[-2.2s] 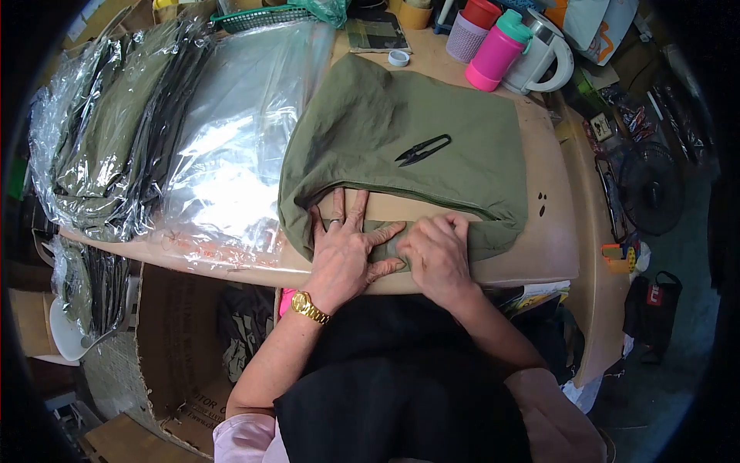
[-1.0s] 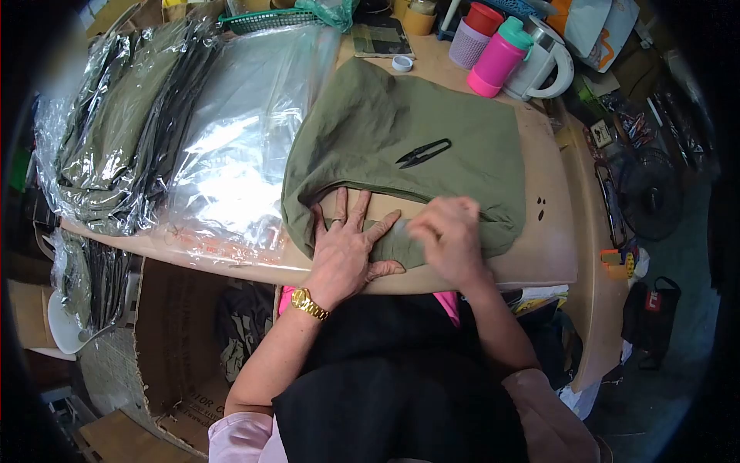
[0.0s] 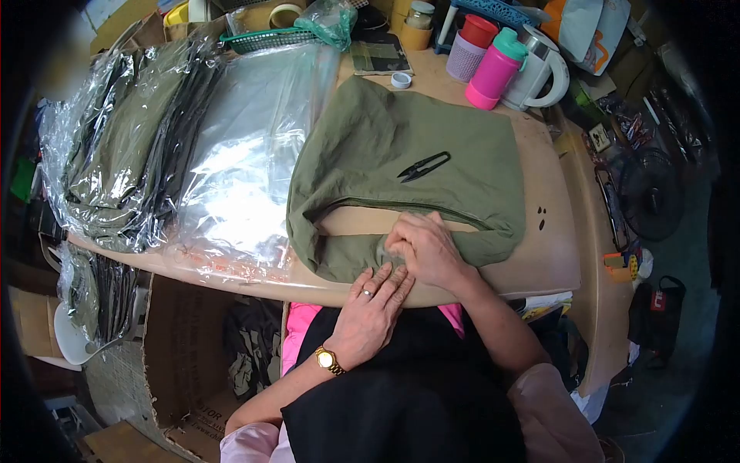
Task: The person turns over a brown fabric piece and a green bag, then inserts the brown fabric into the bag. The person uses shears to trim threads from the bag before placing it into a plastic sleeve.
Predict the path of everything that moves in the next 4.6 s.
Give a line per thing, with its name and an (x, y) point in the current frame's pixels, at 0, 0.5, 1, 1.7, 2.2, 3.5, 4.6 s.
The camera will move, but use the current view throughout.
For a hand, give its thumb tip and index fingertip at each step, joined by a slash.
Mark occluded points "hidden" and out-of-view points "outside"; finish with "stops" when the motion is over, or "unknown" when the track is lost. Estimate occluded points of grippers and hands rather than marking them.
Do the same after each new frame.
small gray cloth scrap: (386, 251) (417, 231) (390, 257) (398, 214) (408, 217) (391, 221) (428, 270)
left hand: (397, 308)/(410, 274) (401, 308)/(410, 272) (389, 306)/(403, 274) (399, 311)/(402, 265) (395, 321)/(410, 283) (390, 315)/(404, 271) (374, 283)/(386, 261)
right hand: (396, 243)/(398, 244) (426, 222)/(426, 222) (399, 249)/(405, 247) (406, 212)/(408, 210) (416, 219)/(418, 218) (401, 221)/(403, 221) (442, 270)/(442, 267)

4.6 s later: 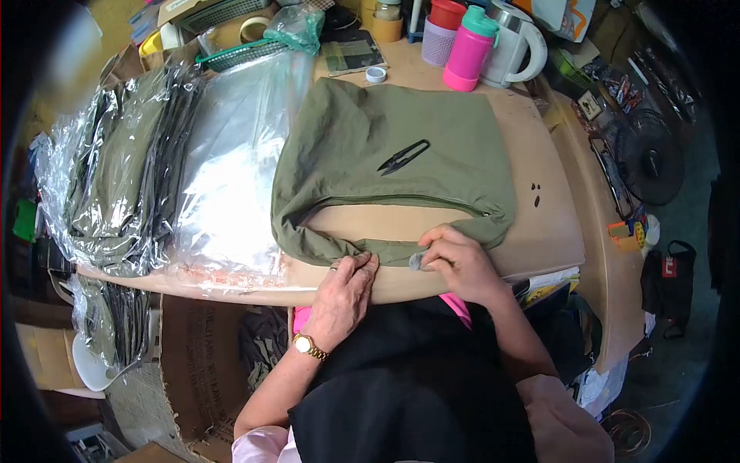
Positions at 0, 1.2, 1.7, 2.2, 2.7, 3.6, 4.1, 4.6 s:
olive green shoulder bag: (391, 148) (388, 150) (405, 163) (391, 175) (390, 179) (384, 182) stops
small gray cloth scrap: (417, 260) (402, 111) (399, 137) (407, 206) (382, 226) (404, 239) (415, 245) (410, 242)
left hand: (365, 279)/(374, 256) (367, 289)/(373, 276) (360, 254)/(343, 233) (381, 243)/(363, 198) (377, 268)/(375, 234) (371, 273)/(369, 240) (362, 248)/(360, 241) (362, 233)/(351, 228)
right hand: (432, 259)/(431, 256) (407, 111)/(404, 111) (407, 133)/(406, 133) (415, 200)/(413, 199) (388, 230)/(385, 227) (409, 241)/(404, 242) (427, 250)/(421, 246) (413, 232)/(409, 234)

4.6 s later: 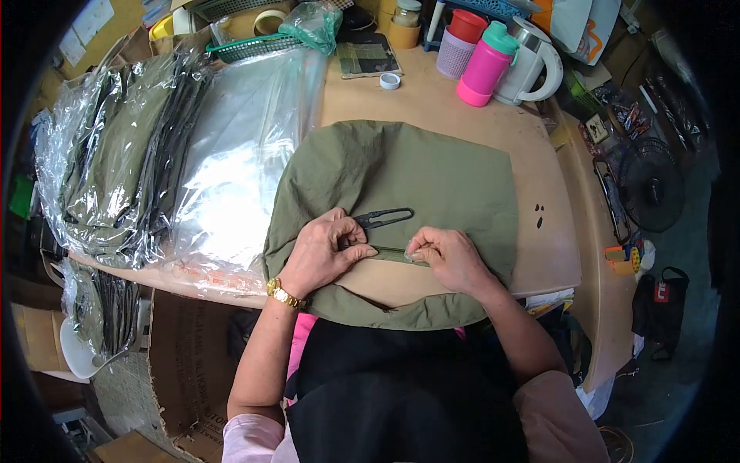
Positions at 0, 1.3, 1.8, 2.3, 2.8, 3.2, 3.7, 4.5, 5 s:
olive green shoulder bag: (393, 194) (390, 193) (389, 192) (389, 189) (396, 207) (406, 212) (414, 206) (504, 109) (423, 228)
black thread snips: (384, 218) (384, 218) (384, 218) (384, 218) (384, 218) (404, 233) (413, 125) stops
small gray cloth scrap: (414, 256) hidden hidden hidden (393, 128) (362, 98) stops
left hand: (368, 245)/(357, 239) (374, 246)/(360, 237) (372, 244)/(358, 237) (373, 242)/(356, 234) (386, 279)/(377, 274) (347, 253)/(338, 228) (336, 159)/(330, 151) (198, 189)/(196, 157) (324, 258)/(315, 233)
right hand: (419, 248)/(415, 249) (386, 257)/(388, 255) (405, 257)/(402, 256) (411, 245)/(408, 245) (400, 126)/(396, 118) (408, 227)/(411, 212) (410, 100)/(418, 95) (626, 188)/(619, 171) (509, 234)/(521, 203)

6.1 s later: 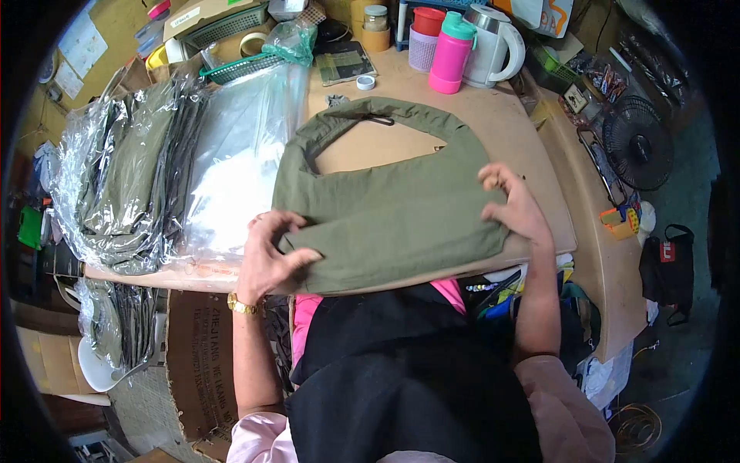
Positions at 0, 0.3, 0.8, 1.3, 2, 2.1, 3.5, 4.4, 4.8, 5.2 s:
olive green shoulder bag: (391, 220) (389, 220) (393, 228) (412, 226) (391, 265) (391, 272) (390, 293) (392, 302) (391, 292) (389, 259)
left hand: (319, 249)/(296, 228) (309, 250)/(303, 236) (297, 291)/(297, 280) (234, 162)/(238, 165) (263, 188)/(262, 185) (260, 204)/(259, 202) (301, 231)/(330, 214) (324, 320)/(332, 303) (285, 231)/(297, 233) (237, 163)/(243, 164)
right hand: (484, 192)/(490, 183) (488, 203)/(499, 195) (494, 246)/(492, 243) (502, 141)/(507, 131) (497, 172)/(496, 170) (492, 181)/(492, 179) (358, 207)/(375, 186) (374, 222)/(385, 226) (424, 214)/(422, 203) (489, 118)/(478, 118)

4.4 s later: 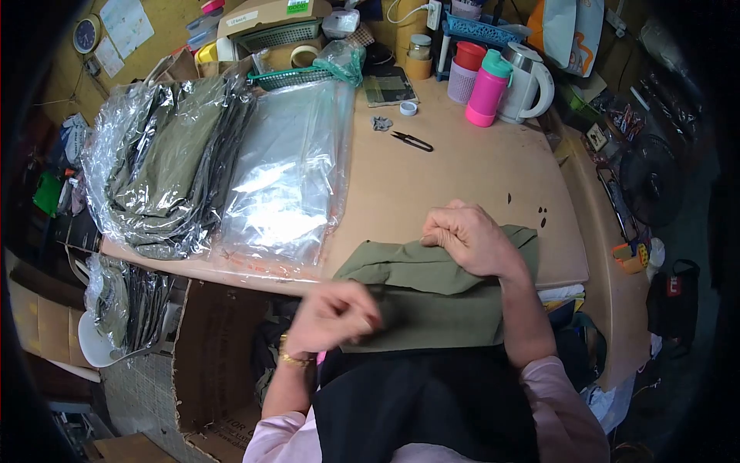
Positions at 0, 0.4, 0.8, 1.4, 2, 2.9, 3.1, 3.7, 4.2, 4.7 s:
olive green shoulder bag: (430, 307) (430, 298) (426, 271) (414, 227) (435, 210) (435, 210) (435, 210) (427, 217) (429, 212) (425, 231)
left hand: (371, 316)/(377, 303) (348, 231)/(355, 235) (294, 166)/(298, 168) (323, 257)/(319, 232) (352, 230)/(354, 206) (472, 320)/(483, 305) (447, 285)/(469, 243) (332, 253)/(337, 244) (403, 219)/(388, 177) (389, 245)/(366, 209)
right hand: (423, 234)/(431, 238) (463, 232)/(461, 223) (522, 153)/(512, 153) (498, 245)/(504, 218) (483, 271)/(485, 259) (538, 219)/(538, 212) (530, 217)/(543, 203) (509, 248)/(509, 244) (462, 216)/(474, 184) (458, 249)/(468, 212)

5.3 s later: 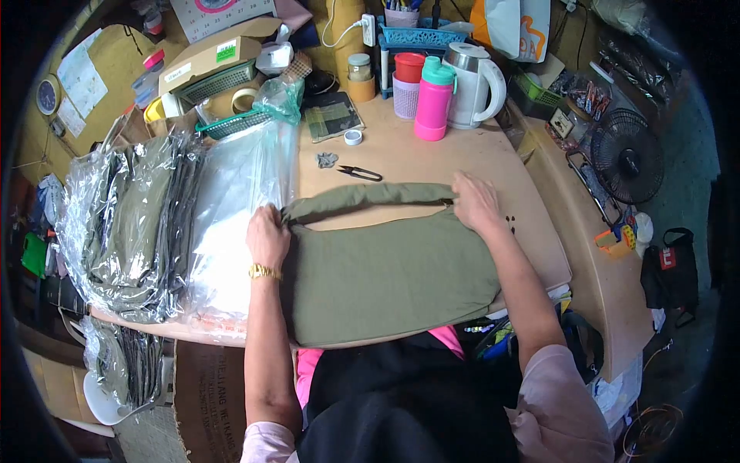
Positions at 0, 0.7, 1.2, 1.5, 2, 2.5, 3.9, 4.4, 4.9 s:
olive green shoulder bag: (387, 275) (391, 273) (395, 261) (401, 260) (397, 264) (392, 273) (383, 292) (394, 296) (374, 262)
left hand: (279, 222)/(273, 218) (393, 284)/(373, 232) (406, 281)/(385, 240) (390, 323)/(401, 281) (306, 313)/(305, 310) (374, 302)/(349, 263) (275, 232)/(276, 218) (395, 286)/(379, 242) (370, 281)/(360, 244)
right hand: (461, 196)/(461, 183) (462, 208)/(469, 196) (475, 247)/(482, 221) (497, 276)/(493, 264) (504, 280)/(505, 265) (422, 291)/(429, 247) (472, 201)/(473, 192) (387, 190)/(379, 170) (409, 295)/(412, 251)

